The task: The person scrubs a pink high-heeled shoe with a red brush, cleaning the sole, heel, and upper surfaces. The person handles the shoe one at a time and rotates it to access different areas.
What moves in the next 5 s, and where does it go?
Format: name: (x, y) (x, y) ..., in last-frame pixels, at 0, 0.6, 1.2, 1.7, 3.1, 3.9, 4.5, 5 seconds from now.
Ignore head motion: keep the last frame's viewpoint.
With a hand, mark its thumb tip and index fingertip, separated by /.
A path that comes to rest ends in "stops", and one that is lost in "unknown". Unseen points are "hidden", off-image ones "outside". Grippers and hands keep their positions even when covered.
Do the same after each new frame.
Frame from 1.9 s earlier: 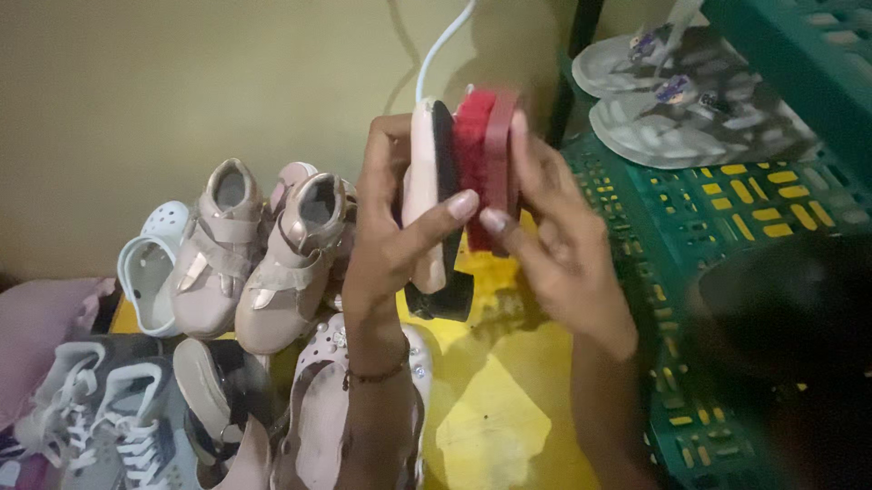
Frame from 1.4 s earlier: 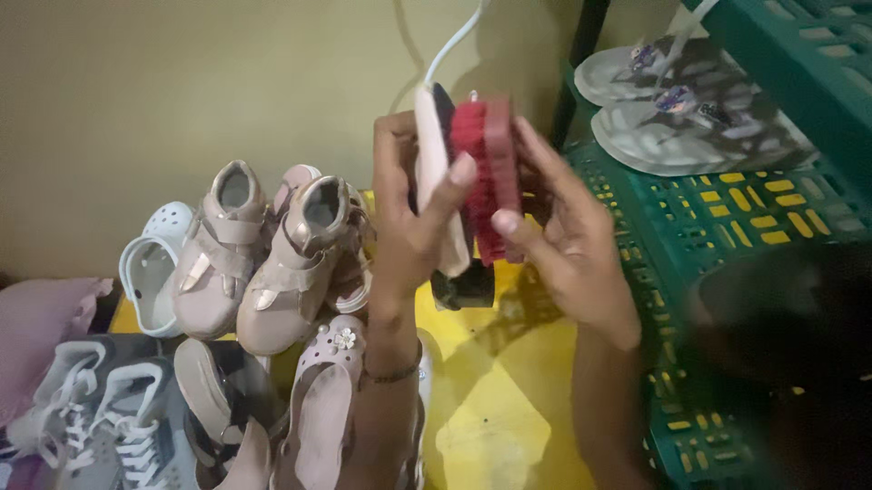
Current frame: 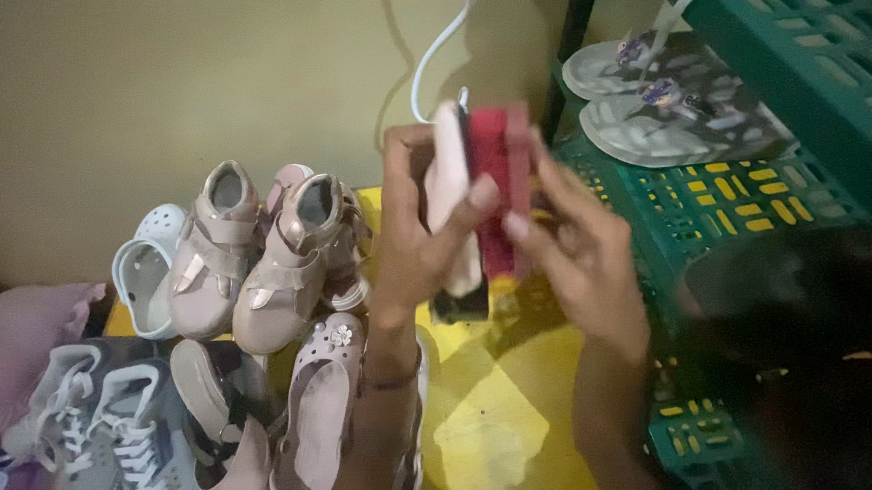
red scrub brush: (501, 191) (499, 179) (449, 217) (462, 218) (521, 179) (489, 181) (446, 224) (433, 251)
pink pointed high-heeled shoe: (456, 211) (455, 220) (424, 184) (414, 186) (448, 211) (455, 248) (418, 191) (347, 188)
left hand: (487, 186)/(452, 134) (445, 164)/(446, 162) (386, 116)/(407, 135) (382, 124)/(389, 121) (389, 140)/(409, 164) (415, 164)/(424, 191) (356, 140)/(375, 185) (258, 171)/(258, 171)
right hand: (513, 225)/(533, 141) (499, 213)/(521, 133) (462, 261)/(478, 180) (470, 255)/(485, 162) (520, 223)/(531, 140) (488, 223)/(501, 144) (463, 271)/(425, 208) (443, 296)/(421, 212)

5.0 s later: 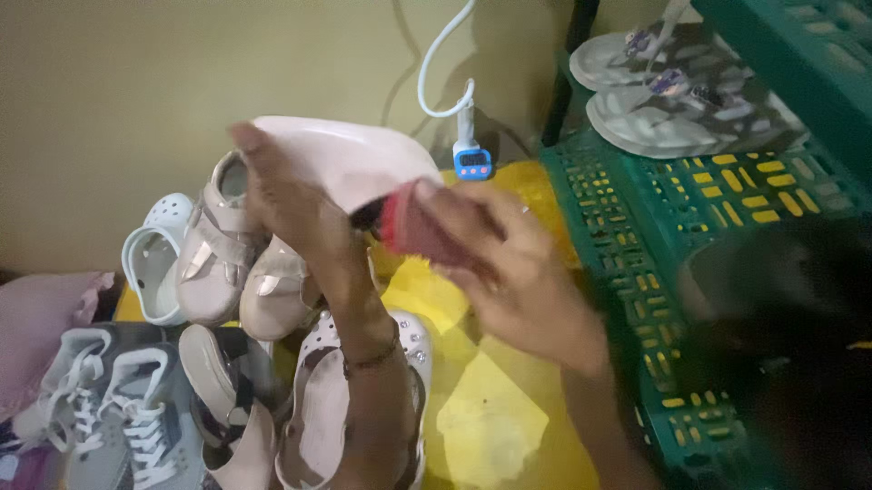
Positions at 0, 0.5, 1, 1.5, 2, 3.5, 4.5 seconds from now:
red scrub brush: (436, 229) (557, 160) (715, 170) (634, 189) (537, 267) (553, 307) (290, 240)
pink pointed high-heeled shoe: (354, 170) (383, 157) (510, 175) (470, 160) (520, 228) (570, 167) (570, 167)
left hand: (269, 153)/(267, 155) (254, 155)/(264, 126) (386, 177)/(394, 169) (372, 183)/(385, 178) (488, 187)/(481, 206) (546, 214)/(530, 208) (192, 343)/(176, 304)
right hand: (445, 273)/(425, 189) (475, 210)/(584, 111) (613, 180)/(778, 137) (551, 209)/(676, 147) (504, 265)/(560, 220) (534, 311)/(572, 276) (271, 236)/(292, 179)

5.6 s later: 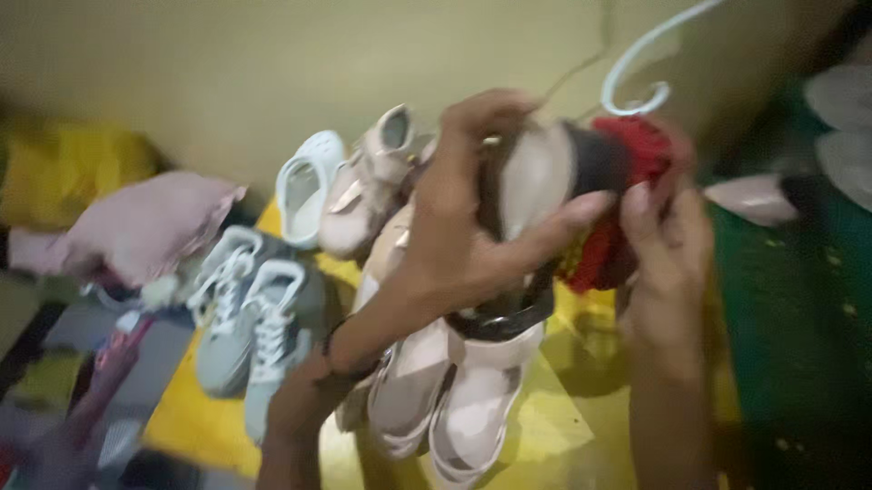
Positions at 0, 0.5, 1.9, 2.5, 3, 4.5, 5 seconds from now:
red scrub brush: (624, 197) (748, 207) (740, 226) (725, 231) (721, 241) (734, 212) (801, 205)
pink pointed high-heeled shoe: (525, 225) (640, 254) (621, 215) (616, 228) (607, 268) (603, 265) (644, 244)
left hand: (588, 214)/(518, 112) (740, 263)/(718, 150) (631, 98)/(649, 88) (634, 99)/(650, 98) (670, 144)/(678, 151) (661, 139)/(666, 144) (699, 128)/(694, 82)
right hand: (635, 197)/(643, 139) (773, 191)/(757, 154) (695, 247)/(751, 166) (673, 262)/(710, 204) (704, 280)/(705, 228) (707, 249)/(718, 199) (783, 189)/(863, 140)

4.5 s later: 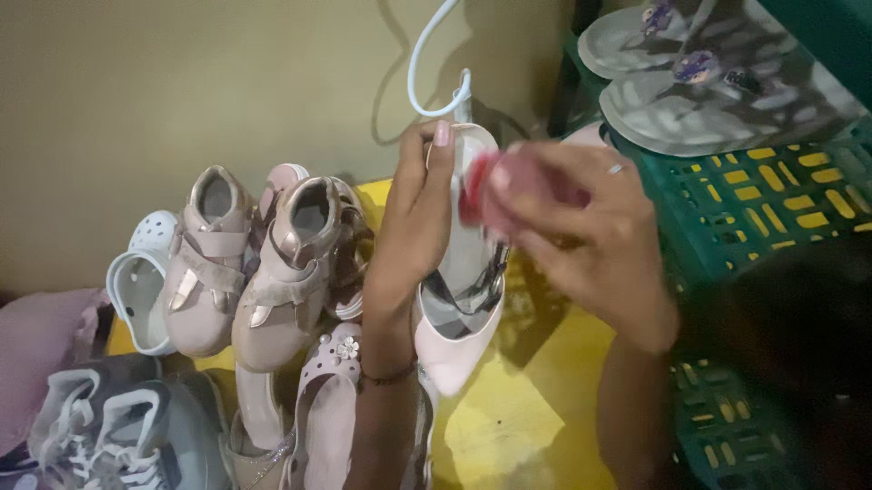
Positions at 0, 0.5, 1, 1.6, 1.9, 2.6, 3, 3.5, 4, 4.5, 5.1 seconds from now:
red scrub brush: (522, 195) (574, 172) (516, 189) (475, 218) (492, 183) (517, 157) (562, 163) (519, 162) (464, 140) (430, 237) (458, 190)
pink pointed high-heeled shoe: (461, 261) (479, 235) (467, 230) (479, 252) (498, 222) (546, 203) (552, 241) (541, 238) (546, 251) (551, 257) (558, 248)
left hand: (440, 137)/(458, 135) (452, 125)/(441, 75) (542, 188)/(445, 95) (495, 188)/(446, 107) (508, 155)/(468, 79) (551, 172)/(475, 76) (575, 224)/(585, 127) (522, 215)/(544, 138) (473, 204)/(494, 131) (440, 294)/(459, 243) (477, 243)/(487, 189)
right hand: (517, 234)/(498, 189) (555, 160)/(600, 96) (537, 218)/(546, 126) (535, 167)/(513, 126) (556, 159)/(484, 168) (607, 135)/(526, 124) (622, 162)/(547, 141) (611, 148)/(516, 156) (613, 170)/(543, 162) (617, 171)/(542, 164) (623, 177)/(547, 178)

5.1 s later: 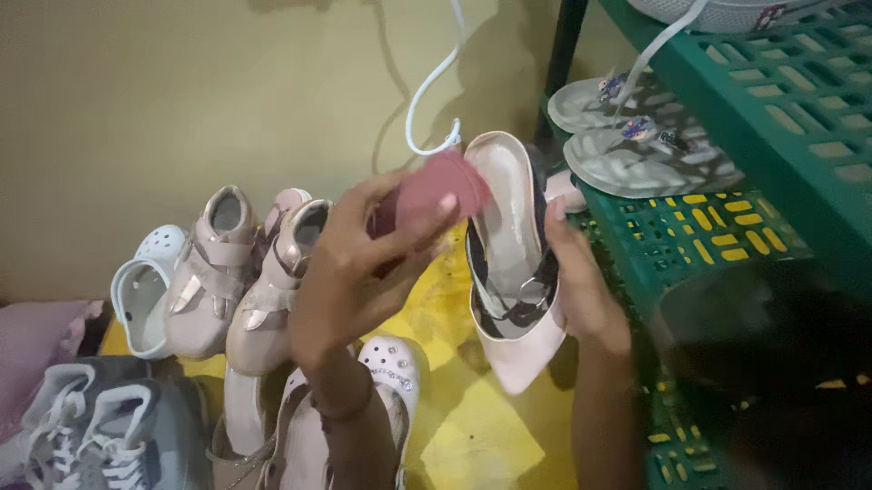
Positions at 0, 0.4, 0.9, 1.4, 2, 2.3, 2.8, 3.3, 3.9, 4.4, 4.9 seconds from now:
red scrub brush: (429, 204) (412, 203) (458, 237) (457, 222) (454, 201) (430, 178) (444, 192) (455, 204) (453, 213) (445, 196) (514, 223)
pink pointed high-heeled shoe: (511, 261) (507, 258) (504, 267) (503, 278) (478, 256) (478, 259) (500, 269) (513, 280) (506, 276) (504, 275) (525, 282)
left hand: (443, 246)/(450, 203) (426, 245)/(441, 204) (460, 283)/(479, 244) (459, 272)/(466, 226) (464, 245)/(462, 179) (459, 207)/(435, 143) (461, 235)/(448, 170) (469, 248)/(469, 185) (466, 261)/(471, 205) (461, 232)/(453, 167) (505, 276)/(535, 203)
right hand: (557, 205)/(504, 206) (555, 208)/(503, 199) (551, 213)/(492, 217) (554, 219)/(489, 221) (534, 186)/(463, 187) (510, 196)/(468, 183) (535, 202)/(488, 198) (538, 209)/(489, 201) (544, 203)/(493, 196) (541, 207)/(494, 196) (568, 200)/(503, 192)

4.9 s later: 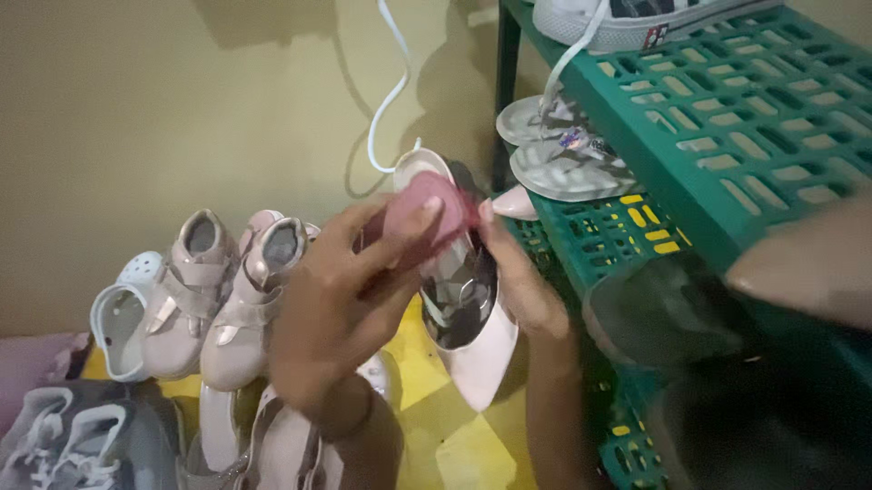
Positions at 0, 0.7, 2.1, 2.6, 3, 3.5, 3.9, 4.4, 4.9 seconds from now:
red scrub brush: (420, 227) (427, 188) (377, 204) (393, 223) (400, 242) (399, 222) (391, 203) (392, 236) (407, 258)
pink pointed high-heeled shoe: (461, 283) (471, 259) (433, 265) (437, 261) (439, 262) (443, 262) stops
left hand: (421, 274)/(430, 209) (434, 234)/(444, 173) (392, 239)/(384, 190) (405, 263)/(402, 208) (407, 278)/(414, 231) (411, 258)/(407, 211) (408, 240)/(391, 186) (406, 279)/(397, 227) (412, 305)/(412, 246)
right hand: (488, 207)/(438, 205) (500, 189)/(451, 187) (466, 206)/(422, 207) (470, 196)/(421, 200) (472, 199)/(422, 214) (478, 204)/(438, 202) (469, 205)/(425, 209) stops

